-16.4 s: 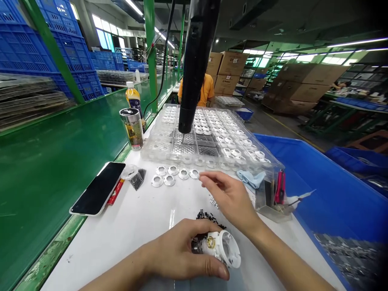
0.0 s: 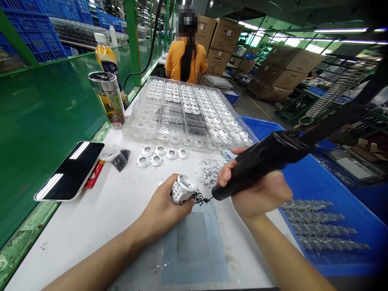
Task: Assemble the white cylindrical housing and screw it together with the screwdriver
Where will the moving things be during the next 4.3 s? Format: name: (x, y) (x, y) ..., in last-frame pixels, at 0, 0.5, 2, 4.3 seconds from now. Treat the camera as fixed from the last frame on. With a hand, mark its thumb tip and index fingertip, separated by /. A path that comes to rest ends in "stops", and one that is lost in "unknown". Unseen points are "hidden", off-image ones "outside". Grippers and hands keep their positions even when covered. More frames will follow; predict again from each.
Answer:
white cylindrical housing: (183, 189) (187, 195) (197, 188) (291, 192)
black electric screwdriver: (261, 162) (288, 155) outside outside
left hand: (194, 199)/(191, 191) (197, 204)/(193, 196) (189, 176)/(177, 158) unknown
right hand: (273, 166)/(234, 150) (296, 143)/(246, 137) (251, 154)/(242, 136) (266, 189)/(265, 187)

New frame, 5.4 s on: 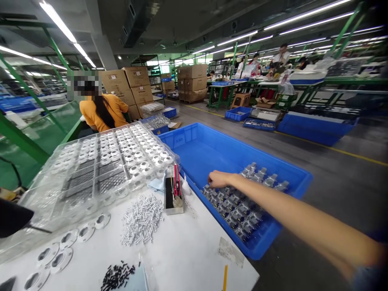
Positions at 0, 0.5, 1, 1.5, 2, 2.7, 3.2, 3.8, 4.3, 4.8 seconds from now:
black electric screwdriver: (11, 218) (11, 218) (11, 218) (11, 218) (62, 167) (67, 161) (74, 157) (65, 130) (63, 106) (61, 99)
white plastic ring: hidden hidden hidden hidden hidden hidden hidden (76, 171) (75, 260) (79, 252)
right hand: (207, 187)/(208, 184) (207, 185)/(209, 184) (207, 179)/(209, 177) (218, 145)/(216, 146) (144, 147)/(149, 147) unknown

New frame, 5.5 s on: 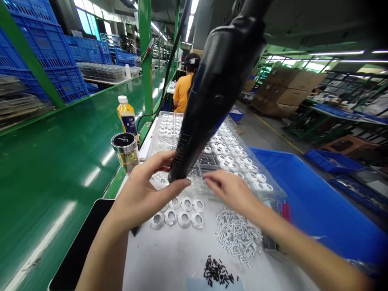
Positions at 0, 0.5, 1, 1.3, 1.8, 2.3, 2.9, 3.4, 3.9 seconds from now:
black electric screwdriver: (209, 97) (209, 96) (220, 94) (227, 104) (227, 102) (224, 94) (207, 117) (193, 142) (199, 141)
white plastic ring: hidden hidden (204, 163) (157, 257) (147, 245) (152, 242) (159, 244) hidden hidden
white plastic ring: hidden hidden hidden (168, 238) (164, 239) (169, 237) (175, 241) hidden hidden
left hand: (187, 181)/(185, 157) (181, 178)/(180, 153) (187, 181)/(184, 154) (194, 187)/(192, 159) (197, 189)/(192, 157) (196, 187)/(194, 161) (194, 185)/(192, 160) (184, 178)/(180, 159) (186, 179)/(183, 159)

